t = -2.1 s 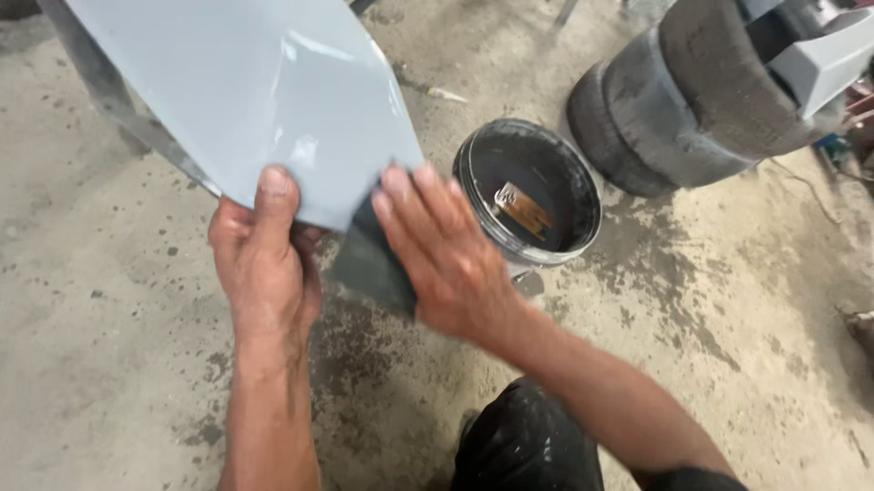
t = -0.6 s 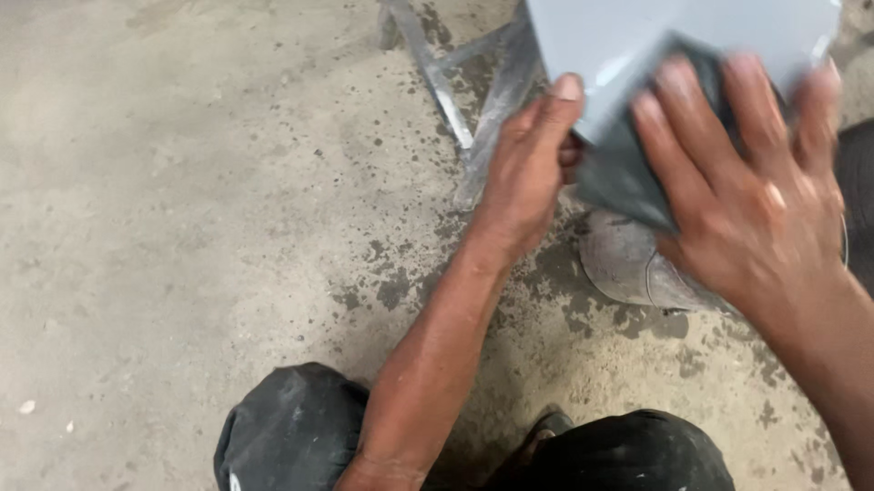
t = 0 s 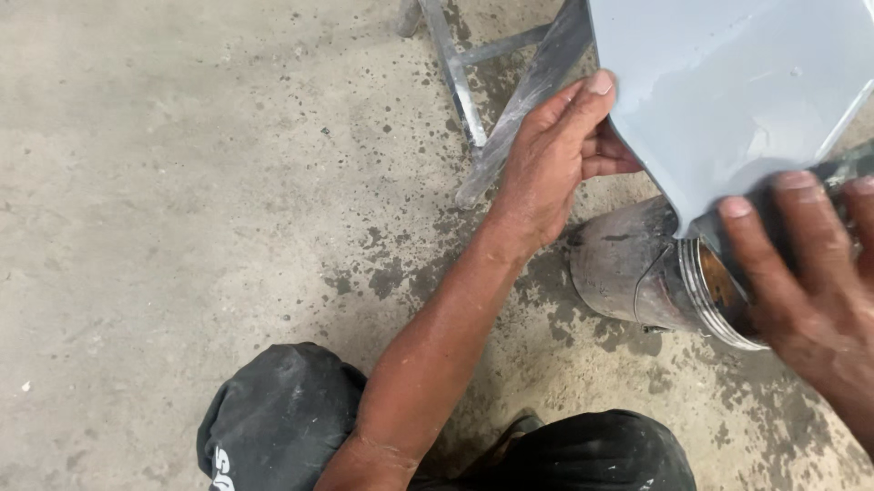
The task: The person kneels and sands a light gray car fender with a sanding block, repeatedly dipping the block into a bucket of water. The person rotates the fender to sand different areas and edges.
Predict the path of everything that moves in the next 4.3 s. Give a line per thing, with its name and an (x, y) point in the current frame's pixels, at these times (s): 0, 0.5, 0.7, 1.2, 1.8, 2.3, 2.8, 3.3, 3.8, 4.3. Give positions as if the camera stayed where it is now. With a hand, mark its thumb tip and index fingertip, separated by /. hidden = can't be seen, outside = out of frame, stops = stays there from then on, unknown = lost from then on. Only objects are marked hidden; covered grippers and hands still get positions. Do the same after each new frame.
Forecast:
light gray car fender: (724, 82) (733, 93) (738, 88) (725, 121) (702, 110) (691, 75) (664, 33) (657, 37) (713, 19) outside
dark sandpaper-wrapped sanding block: (778, 211) (770, 243) (771, 252) (725, 282) (747, 253) (697, 239) (672, 230) (671, 240) (754, 170) (795, 56)
left hand: (600, 85)/(634, 85) (601, 89)/(629, 82) (605, 90)/(632, 78) (601, 96)/(633, 102) (588, 99)/(612, 102) (621, 109)/(633, 118) (642, 170)/(633, 160) (643, 167)/(638, 163) (661, 177)/(643, 168) (641, 171)/(632, 172)
right hand: (738, 290)/(740, 218) (738, 208)/(772, 183) (730, 217)/(793, 221) (694, 251)/(725, 273) (722, 228)/(745, 251) (689, 227)/(711, 236) (674, 214)/(682, 219) (659, 223)/(680, 220) (756, 117)/(781, 135) (791, 36)/(826, 41)

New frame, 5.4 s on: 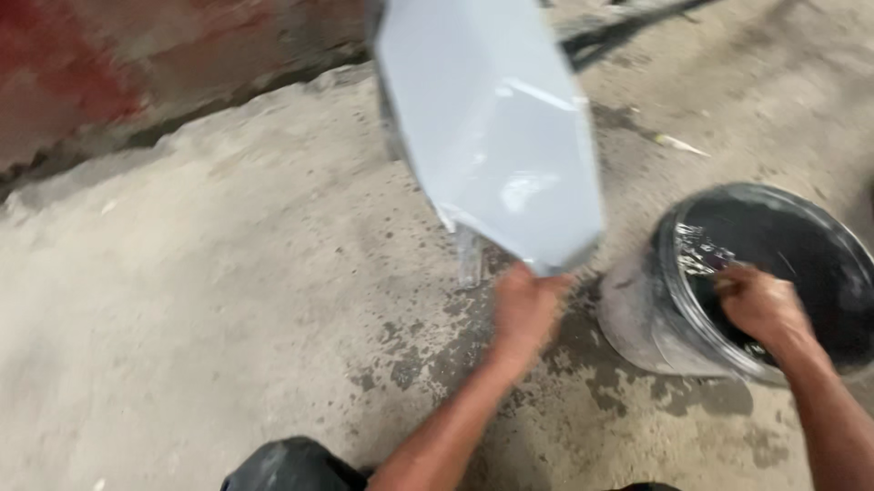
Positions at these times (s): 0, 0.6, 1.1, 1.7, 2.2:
light gray car fender: (485, 109) (486, 63) (486, 63) (492, 32) (483, 40)
dark sandpaper-wrapped sanding block: (724, 282) (630, 316) (474, 313) (484, 170) (434, 127)
left hand: (564, 275)/(562, 270) (613, 347)/(652, 281) (506, 267)/(522, 195) (502, 184)/(484, 144) (454, 159)/(439, 120)
right hand: (727, 288)/(719, 272) (649, 283)/(629, 277) (686, 226)/(663, 176) (554, 149)/(552, 88) (545, 167)/(549, 104)

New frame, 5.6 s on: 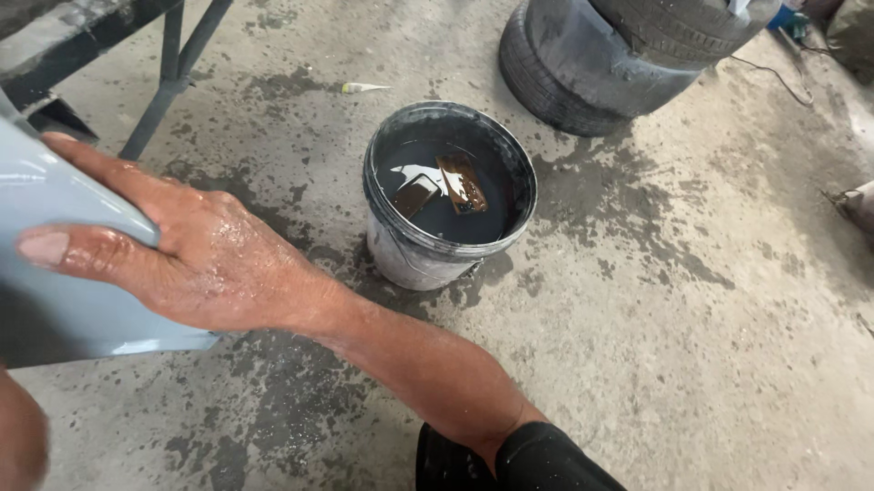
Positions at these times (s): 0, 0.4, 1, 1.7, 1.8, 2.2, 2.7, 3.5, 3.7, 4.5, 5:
light gray car fender: (48, 218) outside outside outside outside outside outside outside outside outside outside
right hand: (72, 252)/(76, 153) (154, 215)/(144, 191) (78, 211)/(96, 165) (108, 197)/(136, 163) (120, 200)/(142, 164) (107, 190)/(140, 152) (99, 194)/(129, 151) (96, 206)/(111, 162) (67, 211)/(88, 164) (86, 207)/(92, 156) (91, 200)/(99, 152)

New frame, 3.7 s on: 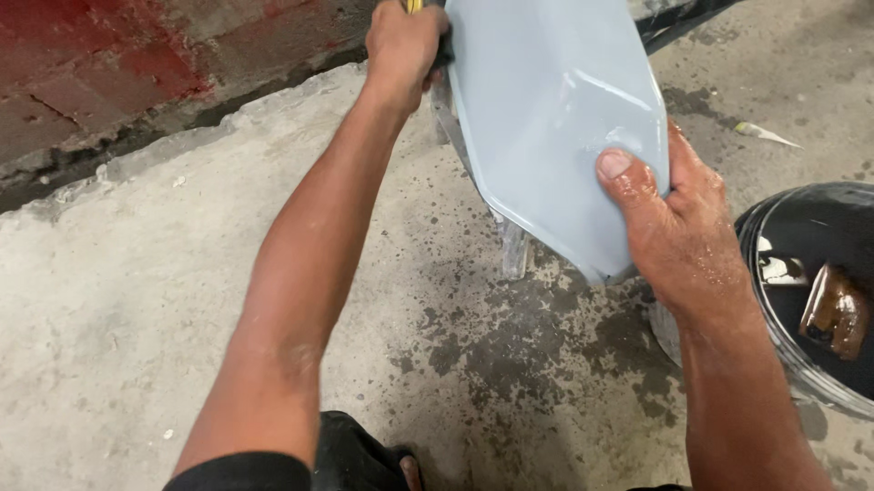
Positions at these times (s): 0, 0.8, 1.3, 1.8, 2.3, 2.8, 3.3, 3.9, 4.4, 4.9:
light gray car fender: (553, 89) (546, 87) (546, 63) (544, 65) (548, 75) (550, 87) (555, 97) (553, 68) (554, 37) (546, 48)
dark sandpaper-wrapped sanding block: (433, 30) (459, 154) (430, 28) (431, 12) (475, 181) (486, 203) (529, 250) (407, 127) (408, 89) outside
left hand: (439, 25)/(437, 38) (470, 148)/(465, 146) (442, 33)/(435, 35) (440, 5)/(429, 6) (481, 179)/(492, 162) (503, 199)/(518, 200) (533, 250)/(545, 249) (414, 120)/(412, 92) (411, 102)/(416, 82) (485, 34)/outside
right hand: (611, 150)/(614, 121) (614, 152)/(618, 116) (616, 148)/(619, 115) (614, 143)/(617, 113) (610, 139)/(608, 108) (613, 145)/(617, 117) (616, 143)/(621, 115) (620, 139)/(627, 114) (608, 138)/(632, 107) (590, 140)/(606, 96)

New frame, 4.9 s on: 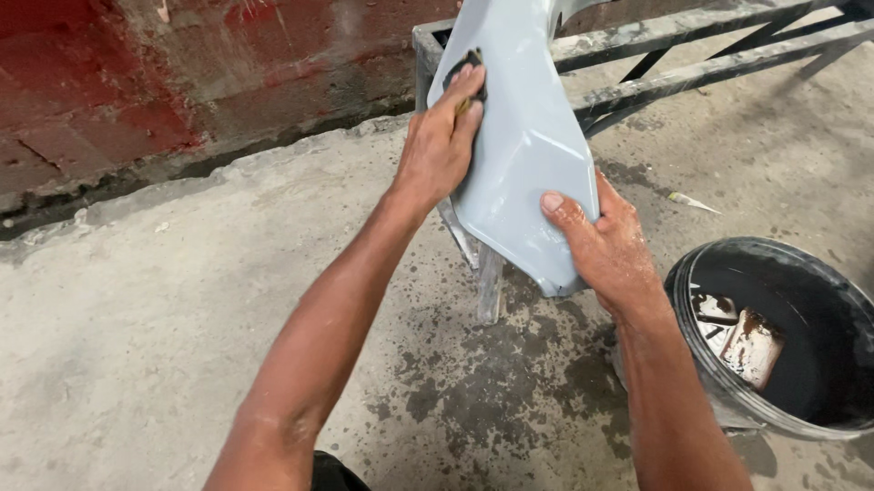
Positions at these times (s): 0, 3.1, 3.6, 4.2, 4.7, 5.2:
light gray car fender: (512, 130) (539, 200) (535, 193) (523, 156) (536, 130) (534, 127)
dark sandpaper-wrapped sanding block: (466, 82) hidden hidden (477, 153) (503, 128) (467, 91)
right hand: (548, 197)/(558, 166) (551, 222)/(561, 161) (545, 216)/(561, 161) (549, 225)/(542, 211) (578, 216)/(589, 194) (577, 218)/(590, 194)

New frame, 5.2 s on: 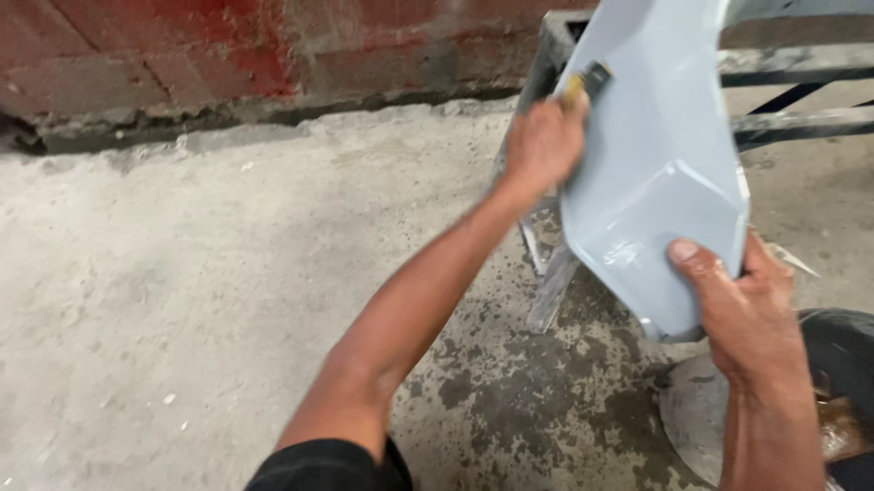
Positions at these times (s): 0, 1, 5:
light gray car fender: (655, 143) (660, 173) (652, 233)
dark sandpaper-wrapped sanding block: (584, 90) (696, 136) hidden
left hand: (579, 112)/(574, 153) (659, 196)/(686, 134) unknown
right hand: (683, 252)/(699, 228) (681, 253)/(690, 228) (663, 258)/(683, 193)

